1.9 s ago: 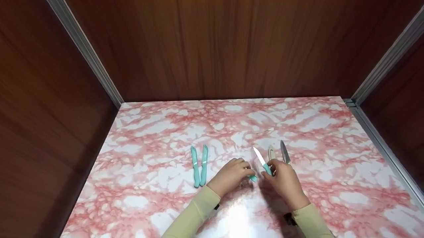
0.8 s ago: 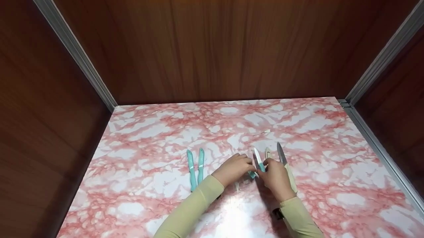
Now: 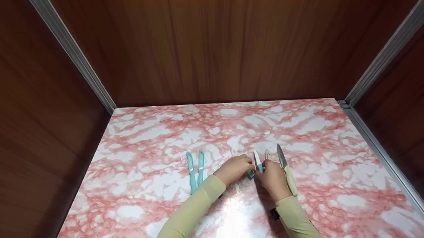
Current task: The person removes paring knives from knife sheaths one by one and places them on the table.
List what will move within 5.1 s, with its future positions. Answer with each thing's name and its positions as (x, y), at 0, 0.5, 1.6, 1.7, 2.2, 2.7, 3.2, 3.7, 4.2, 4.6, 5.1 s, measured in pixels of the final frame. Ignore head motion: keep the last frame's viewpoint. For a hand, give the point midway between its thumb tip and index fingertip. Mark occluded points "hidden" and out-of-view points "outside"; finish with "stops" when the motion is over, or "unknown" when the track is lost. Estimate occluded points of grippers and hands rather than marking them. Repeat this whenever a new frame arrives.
teal knife sheath: (250, 174) (250, 173) (249, 174) (249, 174) (249, 174) (247, 174) (246, 174) (247, 173) (247, 172) (245, 167) (246, 166)

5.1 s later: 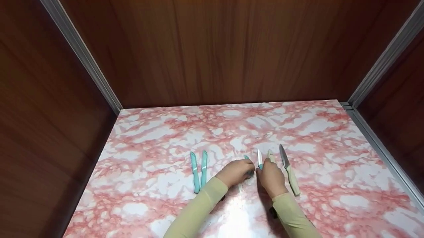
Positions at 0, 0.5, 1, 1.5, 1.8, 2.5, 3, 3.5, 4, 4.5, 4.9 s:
teal-handled paring knife: (260, 166) (261, 168) (261, 169) (262, 173) stops
left hand: (255, 171) (256, 170) (257, 170) (256, 168) (253, 166) (243, 161) (233, 159) (226, 159) (218, 160) (210, 158) (206, 158)
right hand: (264, 165) (264, 165) (263, 165) (262, 162) (261, 158) (253, 157) (245, 159) (239, 159) (233, 161) (227, 164) (220, 167)

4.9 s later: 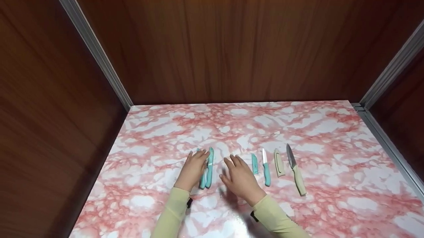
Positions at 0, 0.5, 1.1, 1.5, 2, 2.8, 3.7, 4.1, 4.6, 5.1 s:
left hand: (212, 155) (210, 156) (213, 160) (213, 162) (214, 165) (215, 166) (218, 163) stops
right hand: (226, 164) (219, 171) (209, 181) (209, 182) (208, 182) (211, 182) (217, 168) (217, 170) (219, 169) (222, 169)

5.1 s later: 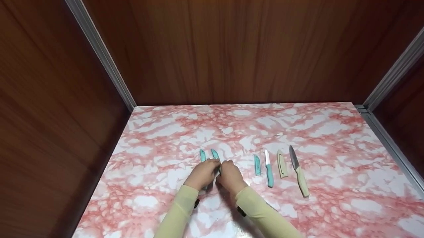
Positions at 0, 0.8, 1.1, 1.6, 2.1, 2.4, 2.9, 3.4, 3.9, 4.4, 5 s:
teal-handled paring knife: (219, 170) (224, 169) (226, 168) (228, 166) (234, 168) (236, 170) (239, 173) (244, 172) (247, 172) (249, 173) (253, 175)
teal knife sheath: (215, 155) (217, 156) (218, 156) (218, 158) (221, 158) (227, 166) (229, 168) (233, 168) (236, 169) (239, 170) (242, 173)
left hand: (224, 165) (226, 164) (227, 165) (229, 165) (233, 167) (236, 169) (239, 171) (242, 171) (245, 172) (247, 173) (250, 174)
right hand: (224, 170) (227, 170) (229, 169) (232, 166) (238, 168) (240, 170) (243, 172) (248, 172) (251, 173) (254, 173) (256, 175)

